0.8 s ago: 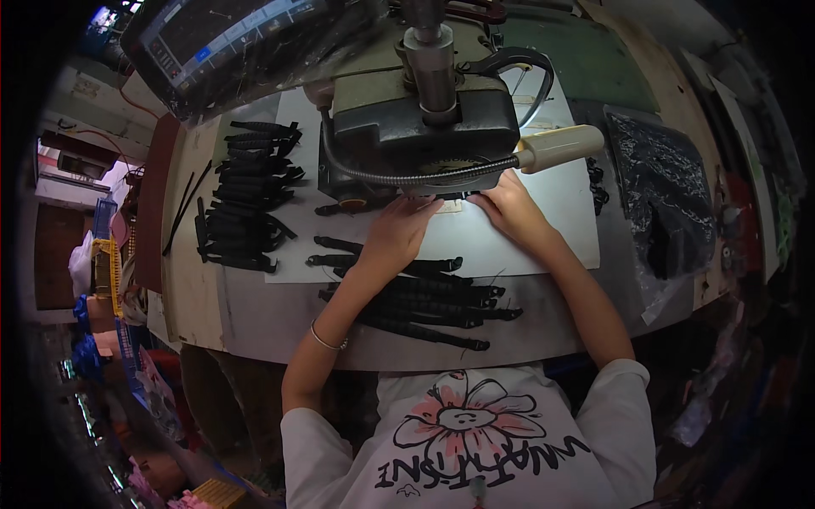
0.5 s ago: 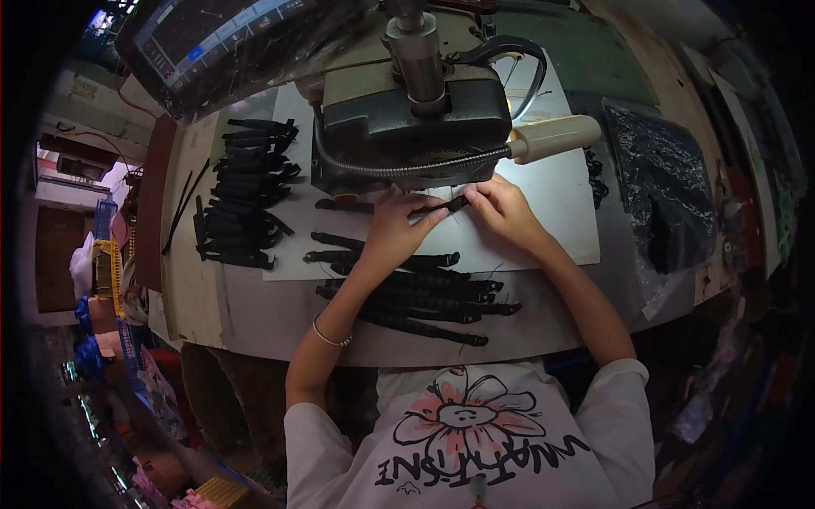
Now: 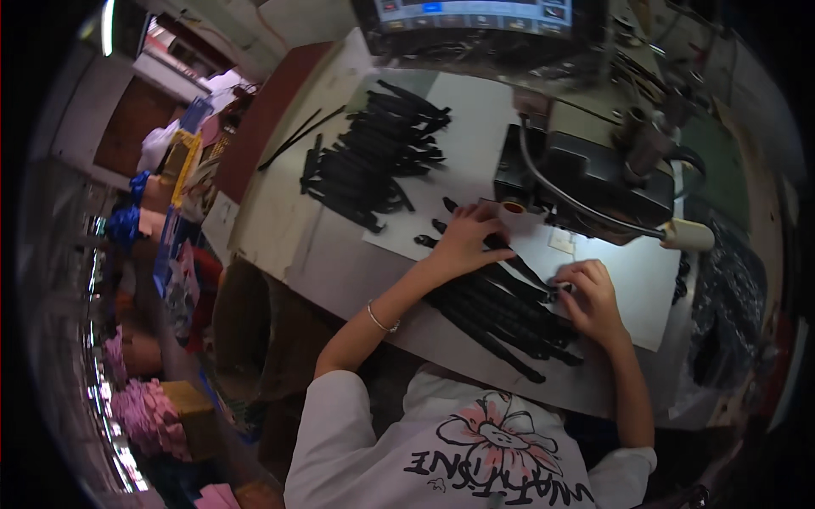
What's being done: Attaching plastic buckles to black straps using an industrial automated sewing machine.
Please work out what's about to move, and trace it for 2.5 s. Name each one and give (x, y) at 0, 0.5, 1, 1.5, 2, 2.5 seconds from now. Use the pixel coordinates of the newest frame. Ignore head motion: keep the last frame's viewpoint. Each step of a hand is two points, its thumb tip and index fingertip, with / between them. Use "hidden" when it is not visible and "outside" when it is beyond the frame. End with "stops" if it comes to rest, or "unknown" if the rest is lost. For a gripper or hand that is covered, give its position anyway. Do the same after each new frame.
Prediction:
black strap with buckle: (507, 255) (482, 272) stops
black strap: hidden hidden (342, 203) (406, 231) (505, 250) (502, 247)
small black plastic buckle: hidden hidden hidden (622, 193) (592, 267) (584, 273)
left hand: (509, 256)/(501, 239) (360, 217)/(347, 216) (358, 225)/(362, 221) (431, 239)/(432, 233) (577, 271)/(574, 268) (566, 276)/(575, 268)
right hand: (565, 293)/(563, 280) (544, 314)/(543, 295) (616, 237)/(617, 231) (631, 203)/(629, 199) (604, 269)/(596, 267) (591, 277)/(588, 262)

